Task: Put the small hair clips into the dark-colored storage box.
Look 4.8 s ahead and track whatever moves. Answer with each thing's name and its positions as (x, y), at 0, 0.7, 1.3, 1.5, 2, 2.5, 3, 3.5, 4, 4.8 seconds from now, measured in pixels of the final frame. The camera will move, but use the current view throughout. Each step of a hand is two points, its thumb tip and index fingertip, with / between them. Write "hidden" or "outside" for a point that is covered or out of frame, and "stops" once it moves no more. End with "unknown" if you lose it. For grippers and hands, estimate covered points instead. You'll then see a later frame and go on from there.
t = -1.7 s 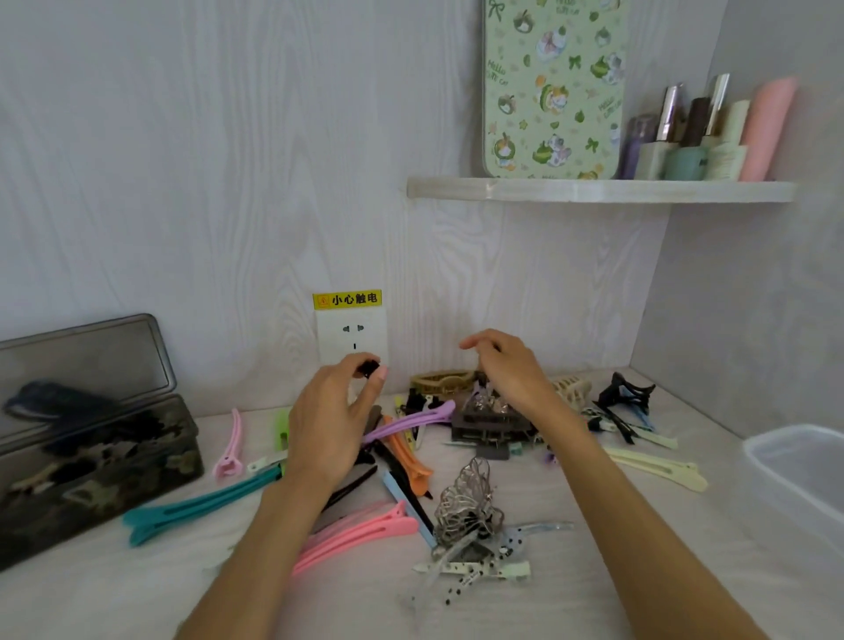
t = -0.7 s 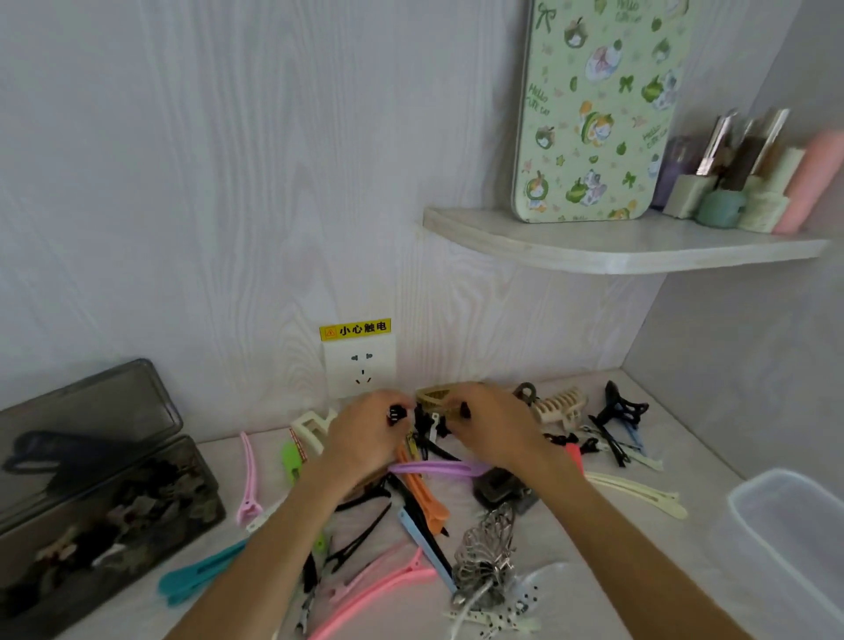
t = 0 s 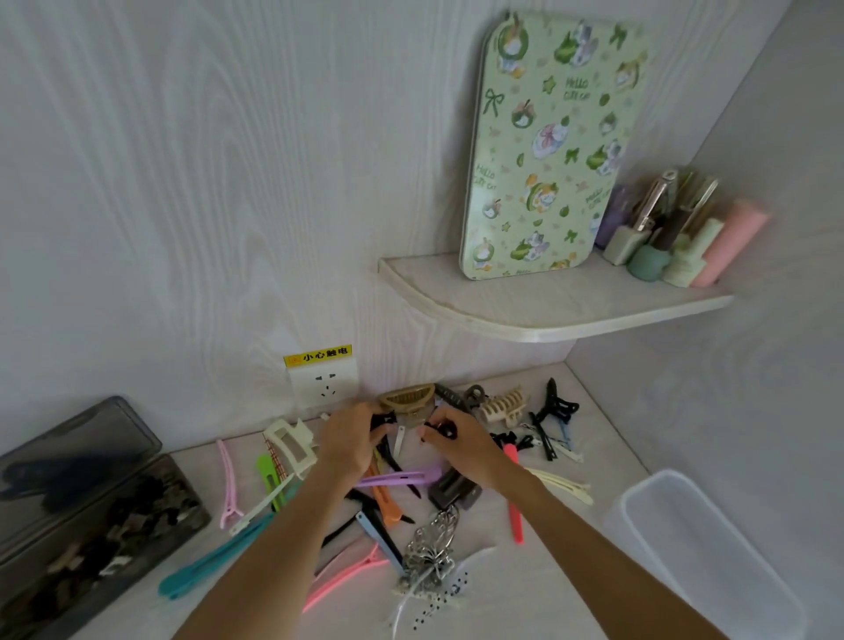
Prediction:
small black claw clip: (382, 420) (58, 545) hidden hidden hidden hidden hidden hidden hidden hidden
small black claw clip: (446, 429) (172, 489) hidden hidden hidden hidden hidden hidden hidden hidden
small brown claw clips: hidden hidden hidden hidden hidden (461, 416) (456, 410) (423, 443) (430, 451) (64, 539)
small black claw clips: hidden hidden hidden hidden (512, 438) (517, 448) (531, 431) (495, 449) (494, 445) (188, 476)
left hand: (390, 417)/(384, 403) (91, 528)/(83, 520) (253, 465)/(269, 455) (365, 453)/(380, 442) (454, 444)/(449, 444) (447, 406)/(453, 405) (464, 412)/(465, 401) (430, 455)/(431, 434) (436, 469)/(434, 444) (107, 534)/(99, 523)
right hand: (416, 428)/(424, 436) (161, 475)/(144, 483) (341, 473)/(339, 472) (471, 488)/(460, 476) (538, 465)/(517, 426) (511, 444)/(514, 448) (532, 428)/(522, 425) (498, 445)/(499, 429) (489, 453)/(492, 434) (179, 501)/(185, 478)

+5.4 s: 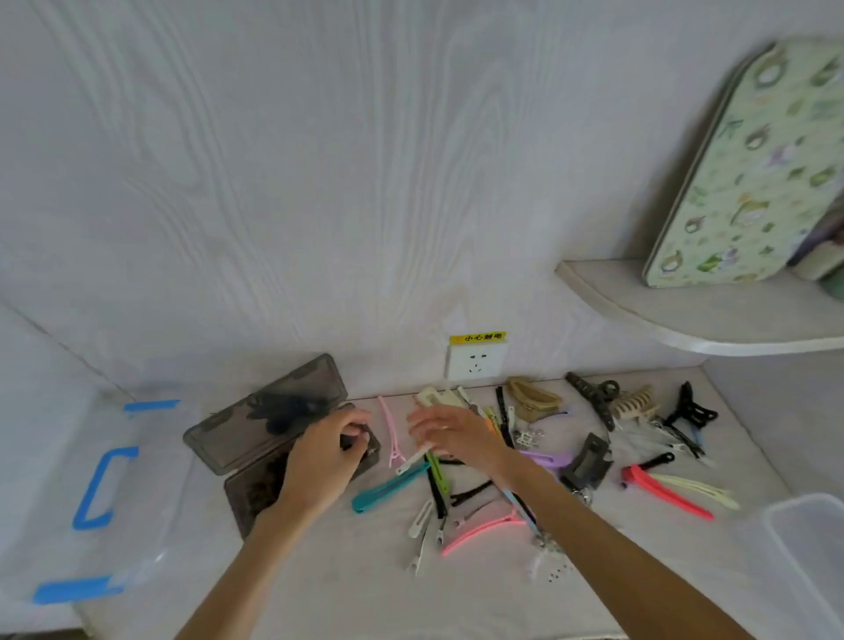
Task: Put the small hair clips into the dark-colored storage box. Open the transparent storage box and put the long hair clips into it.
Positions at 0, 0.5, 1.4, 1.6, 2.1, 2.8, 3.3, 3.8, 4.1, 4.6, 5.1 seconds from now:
transparent storage box: (807, 561) (807, 561) (807, 561) outside (690, 497) (696, 509) (693, 509) (692, 509) (693, 508) (740, 515) (742, 515)
left hand: (367, 435)/(372, 417) (606, 424)/(633, 391) (773, 479)/(741, 462) (783, 524)/(757, 505) (629, 471)/(624, 463) (694, 508)/(654, 525) (669, 478)/(659, 500) (658, 446)/(651, 498) (661, 445)/(652, 499) (703, 514)/(675, 566) (773, 519)/(725, 497)
right hand: (433, 442)/(415, 428) (674, 464)/(665, 435) (777, 486)/(750, 449) (810, 527)/(804, 470) (675, 449)/(671, 414) (706, 463)/(731, 477) (706, 464)/(735, 481) (704, 465)/(736, 479) (704, 466)/(734, 478) (707, 472)/(687, 422) (774, 554)/(750, 607)

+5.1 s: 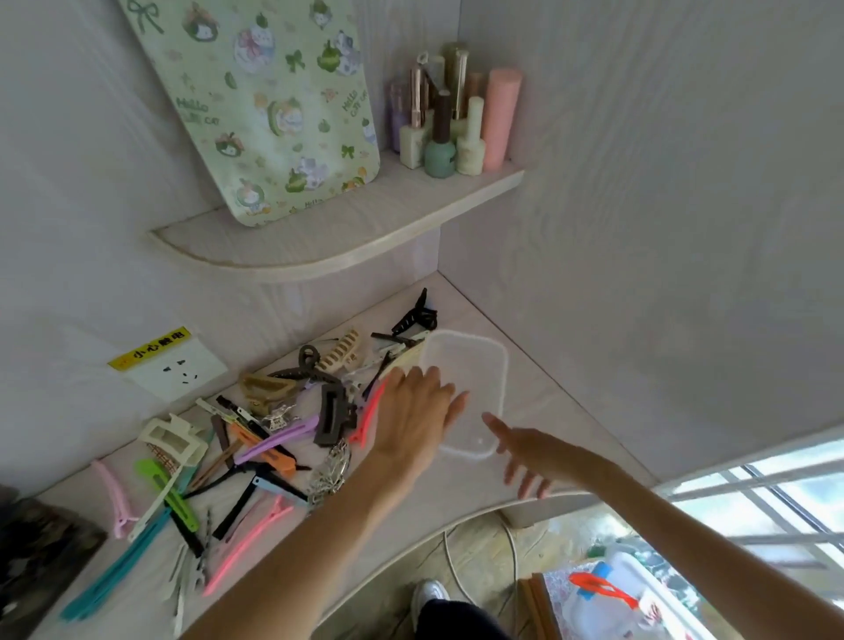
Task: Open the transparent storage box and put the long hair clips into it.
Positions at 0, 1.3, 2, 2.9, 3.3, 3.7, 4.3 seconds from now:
transparent storage box: (462, 393) (443, 398) (484, 434) (525, 454) stops
flat black hair clip: hidden hidden hidden (378, 326) (384, 324) (387, 321) (483, 357)
left hand: (468, 389)/(448, 384) (430, 391)/(421, 353) (428, 390)/(415, 363) (343, 372)/(346, 361) (387, 358)/(373, 345) (379, 356)/(373, 358) (444, 396)/(438, 398)
right hand: (487, 414)/(494, 462) (484, 403)/(461, 393) (494, 467)/(489, 445) (394, 338)/(401, 323) (403, 344)/(402, 330) (410, 324)/(405, 322) (515, 380)/(513, 383)

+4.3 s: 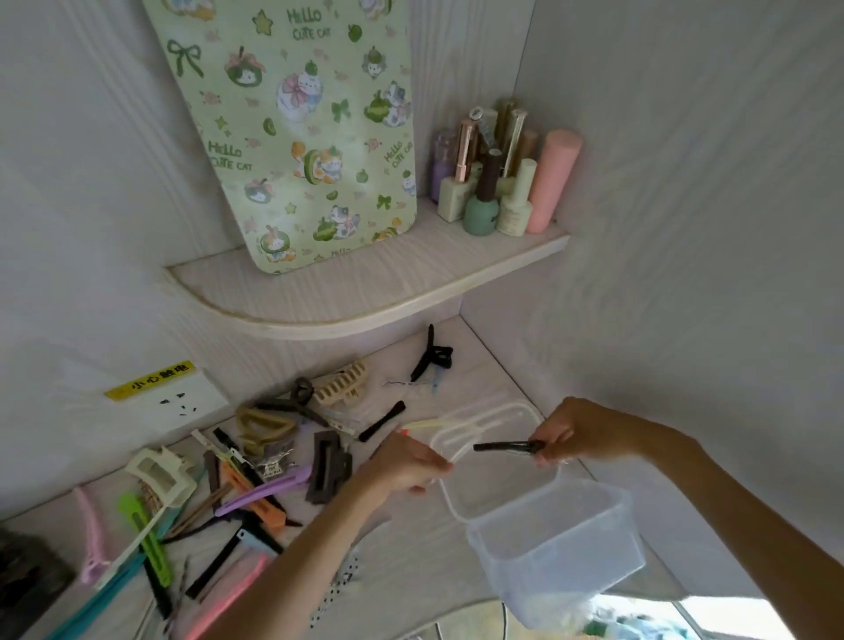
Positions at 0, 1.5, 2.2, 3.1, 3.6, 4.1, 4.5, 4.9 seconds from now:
transparent storage box: (547, 534) (467, 467) (437, 456) (493, 418) stops
long coral-red hair clip: (369, 456) (369, 456) (369, 456) (358, 453) (293, 468) (320, 480) stops
long cream hair clip: (435, 424) hidden (524, 396) (495, 465) stops
flat black hair clip: (508, 446) (440, 436) stops
black duckbill hair clip: (381, 421) (381, 421) (381, 421) (381, 421) (381, 421) (381, 421) (321, 448) (321, 459)
large black claw clip: (433, 355) (433, 355) (433, 355) (433, 355) (430, 337) (339, 394) (350, 395) (350, 395)
large beige claw clip: (342, 381) (342, 381) (342, 381) (342, 381) (342, 381) (317, 417) stops
left hand: (455, 465)/(448, 464) (411, 447)/(415, 443) (372, 478)/(373, 460) (363, 456)/(372, 420) (302, 471)/(303, 440) (308, 453)/(313, 437) (323, 451)/(323, 435) (322, 464)/(319, 451)
right hand: (536, 459)/(533, 462) (517, 459)/(509, 456) (544, 420)/(548, 418) (377, 418)/(376, 399) (376, 368)/(417, 344) (366, 441)/(328, 390) (369, 439)/(376, 419) (371, 444)/(354, 447)

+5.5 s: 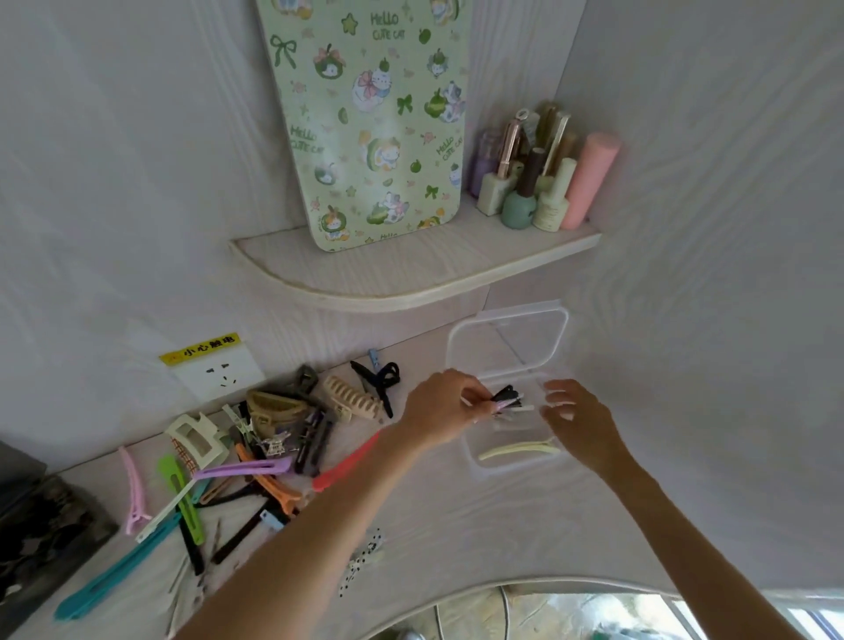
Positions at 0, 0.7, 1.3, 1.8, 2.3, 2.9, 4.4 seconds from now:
long coral-red hair clip: (346, 462) (357, 457) (367, 449) (498, 425) (487, 442) stops
black duckbill hair clip: (498, 396) (484, 433) (484, 433) (484, 433) (484, 433) hidden hidden
white polka-dot hair clip: (457, 445) (515, 421) (515, 421) hidden hidden hidden hidden
large black claw clip: (378, 380) (378, 380) (378, 380) (378, 380) (381, 379) (417, 353) (392, 391)
large beige claw clip: (351, 397) (351, 397) (351, 397) (351, 397) (330, 388) hidden (337, 471)
short blue hair clip: (374, 359) (374, 359) (374, 359) (374, 359) (374, 359) (374, 359) (508, 435)
left hand: (498, 405)/(494, 403) (342, 466)/(346, 452) (340, 449)/(343, 445) (478, 430)/(475, 412) (362, 418)/(359, 409) (358, 395)/(349, 392) (482, 423)/(482, 414)
right hand: (542, 409)/(543, 390) (397, 499)/(354, 475) (404, 448)/(406, 446) (543, 404)/(534, 388) (392, 404)/(402, 384) (406, 381)/(407, 361) (526, 434)/(524, 433)

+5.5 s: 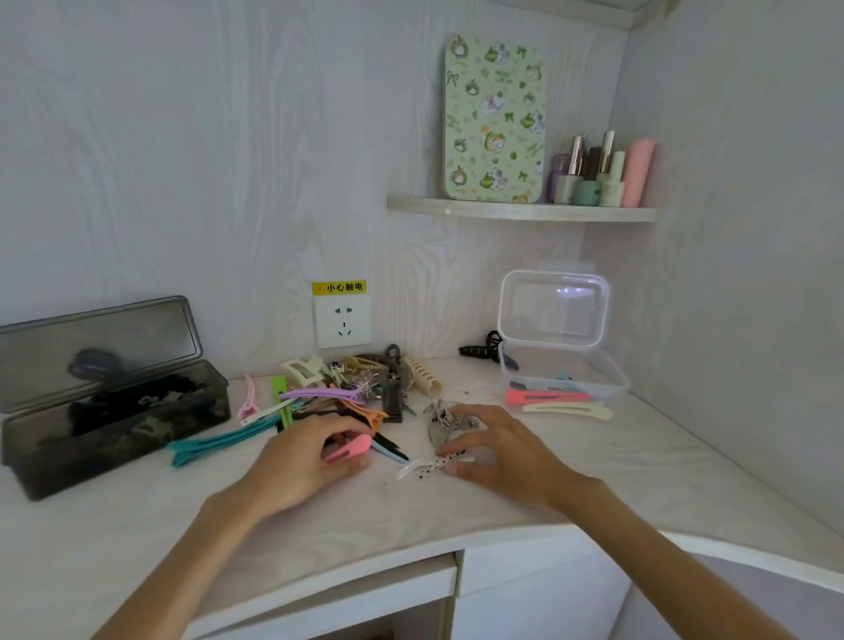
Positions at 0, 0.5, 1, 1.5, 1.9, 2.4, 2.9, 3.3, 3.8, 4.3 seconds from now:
long pink hair clip: (348, 449) (408, 398) (399, 415) (399, 415) (399, 415) (381, 417) (390, 398) (436, 341) (542, 382) (547, 379)
long orange hair clip: (365, 413) (365, 413) (365, 413) (365, 413) (365, 413) (365, 413) (386, 414) (426, 342) hidden hidden
white polka-dot hair clip: (442, 463) (457, 416) hidden hidden hidden hidden hidden hidden hidden hidden
clear hair clip: (411, 470) (411, 470) (389, 466) (553, 347) (504, 356) hidden hidden hidden hidden hidden
long black hair clip: (364, 425) (364, 425) (364, 425) (364, 425) (347, 422) (326, 418) (350, 419) (359, 418) (375, 395) (557, 355)
silver wire claw clip: (448, 422) (457, 385) (467, 389) (467, 389) (467, 389) (467, 389) (467, 389) (467, 389) (467, 389) hidden
left hand: (380, 462)/(383, 432) (430, 393)/(423, 367) (412, 467)/(394, 469) (543, 342)/(542, 342) (382, 370)/(384, 365) (339, 426)/(341, 415) (361, 428)/(363, 414) (363, 422)/(366, 409) (376, 401)/(380, 394) (542, 352)/(539, 350)
right hand: (444, 467)/(433, 449) (459, 414)/(451, 408) (567, 360)/(563, 351) (560, 355)/(572, 345) (496, 354)/(505, 347) (397, 420)/(394, 384) (402, 405)/(391, 378) (444, 354)/(443, 319) (549, 362)/(536, 344) (580, 372)/(566, 363)

